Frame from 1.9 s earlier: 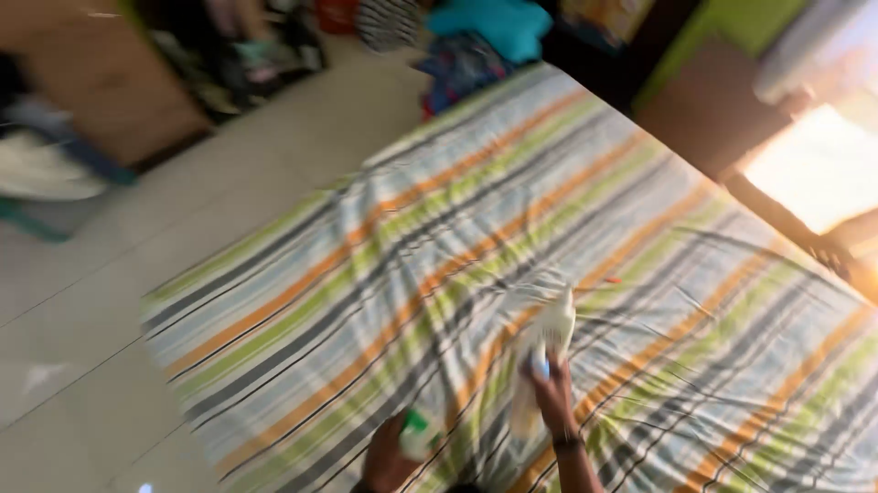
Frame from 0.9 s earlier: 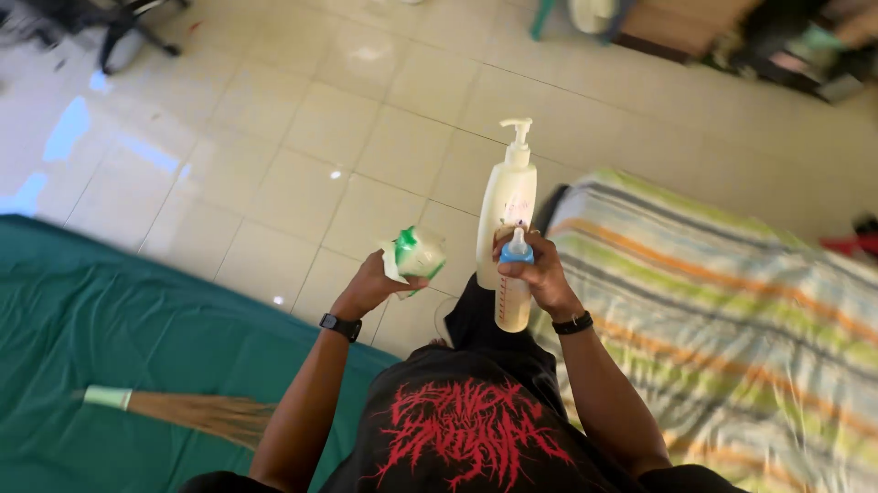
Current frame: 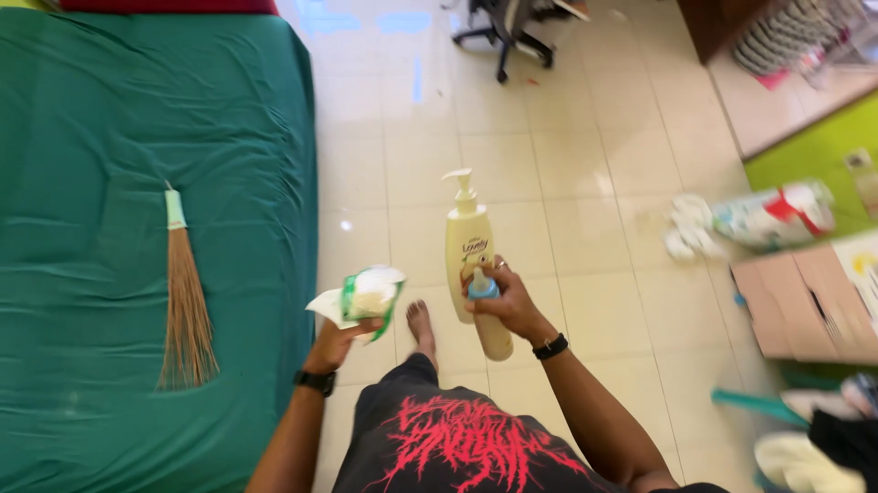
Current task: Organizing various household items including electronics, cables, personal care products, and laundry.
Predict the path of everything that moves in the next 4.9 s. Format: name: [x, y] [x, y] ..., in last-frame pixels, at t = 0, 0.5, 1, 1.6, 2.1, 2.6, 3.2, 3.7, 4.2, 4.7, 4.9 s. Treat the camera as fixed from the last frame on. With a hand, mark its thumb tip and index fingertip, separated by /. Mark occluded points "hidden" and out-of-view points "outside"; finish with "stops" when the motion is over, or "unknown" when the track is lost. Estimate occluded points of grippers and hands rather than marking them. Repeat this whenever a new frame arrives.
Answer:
green and white tissue pack: [368, 296] [442, 109] outside outside outside outside outside outside outside outside outside
white lotion pump bottle: [469, 249] [460, 93] outside outside outside outside outside outside outside outside outside
baby bottle with blue collar: [490, 318] [483, 142] outside outside outside outside outside outside outside outside outside
left hand: [380, 322]/[379, 301] [449, 125]/[449, 113] outside outside outside outside outside outside outside outside outside
right hand: [469, 306]/[467, 292] [464, 133]/[459, 120] outside outside outside outside outside outside outside outside outside

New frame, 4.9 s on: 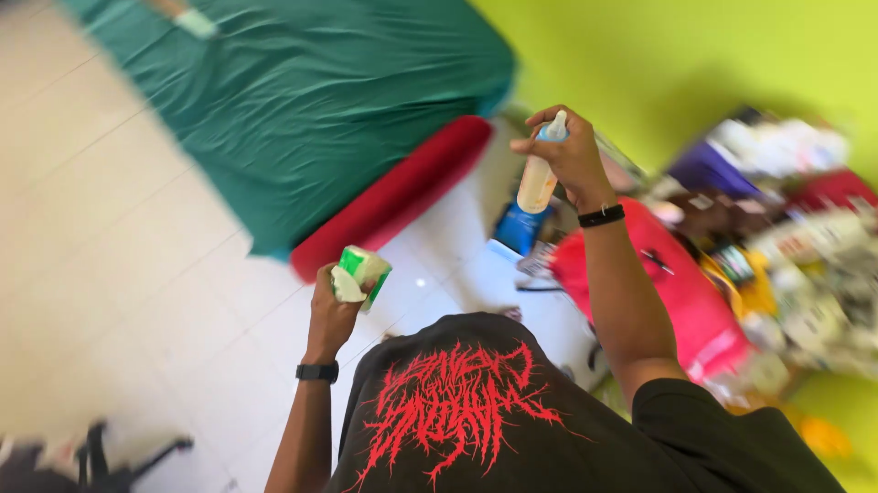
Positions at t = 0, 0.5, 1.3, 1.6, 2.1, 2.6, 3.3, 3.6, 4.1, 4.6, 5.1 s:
green and white tissue pack: [361, 274] [151, 430] outside outside outside outside outside outside outside outside outside
baby bottle with blue collar: [540, 170] [168, 243] outside outside outside outside outside outside outside outside outside
left hand: [371, 281]/[344, 264] [148, 429]/[144, 435] outside outside outside outside outside outside outside outside outside
right hand: [518, 146]/[533, 127] [157, 239]/[131, 218] outside outside outside outside outside outside outside outside outside

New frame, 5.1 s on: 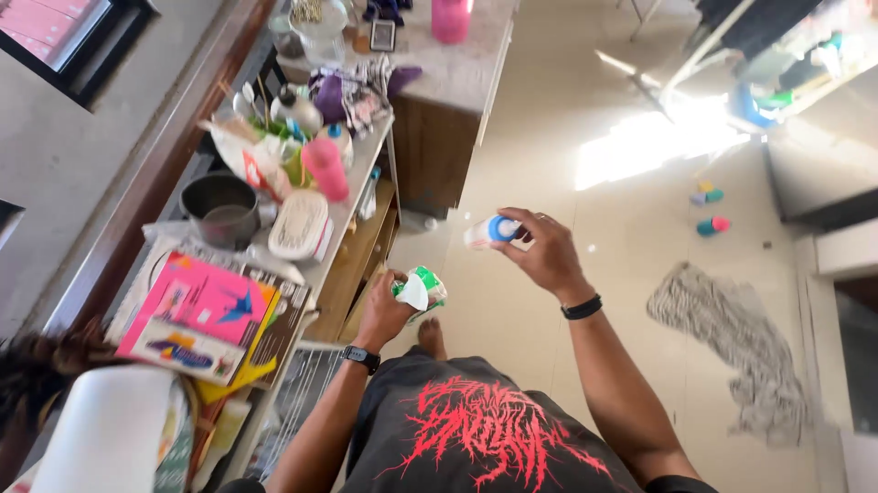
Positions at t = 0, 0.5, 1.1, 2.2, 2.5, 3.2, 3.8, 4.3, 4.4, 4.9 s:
green and white tissue pack: [420, 289] [447, 145] [447, 109] outside outside outside hidden outside outside outside
baby bottle with blue collar: [494, 231] [476, 47] hidden hidden hidden hidden hidden hidden hidden hidden
left hand: [430, 298]/[403, 279] [458, 167]/[426, 155] [457, 128]/[424, 131] outside outside outside outside unknown
right hand: [493, 240]/[502, 206] [465, 50]/[466, 14] [424, 36]/outside outside outside outside unknown

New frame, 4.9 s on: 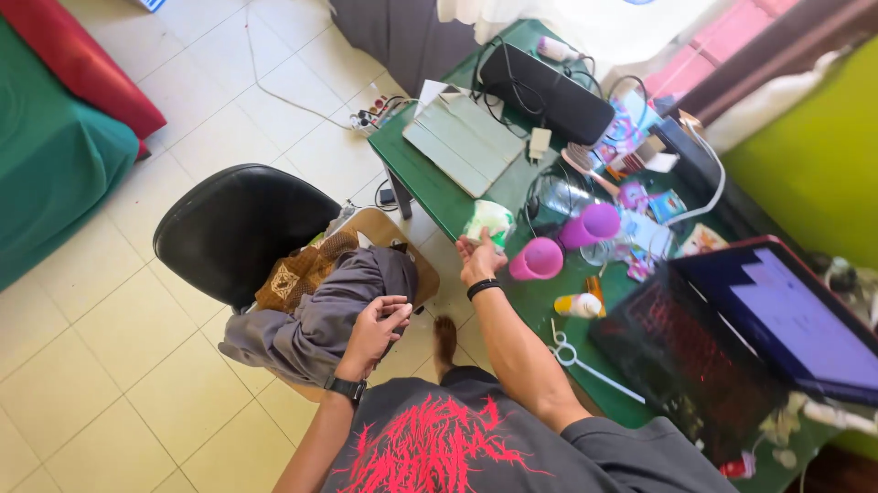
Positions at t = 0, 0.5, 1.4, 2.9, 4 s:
left hand: [406, 309]/[406, 303] [401, 277]/[401, 273] [341, 319]/[341, 313] [463, 187]/[448, 189] [455, 163]/[454, 182]
right hand: [484, 227]/[483, 236] [442, 239]/[446, 262] [488, 172]/[518, 121] [478, 165]/[514, 137] [477, 153]/[514, 142]

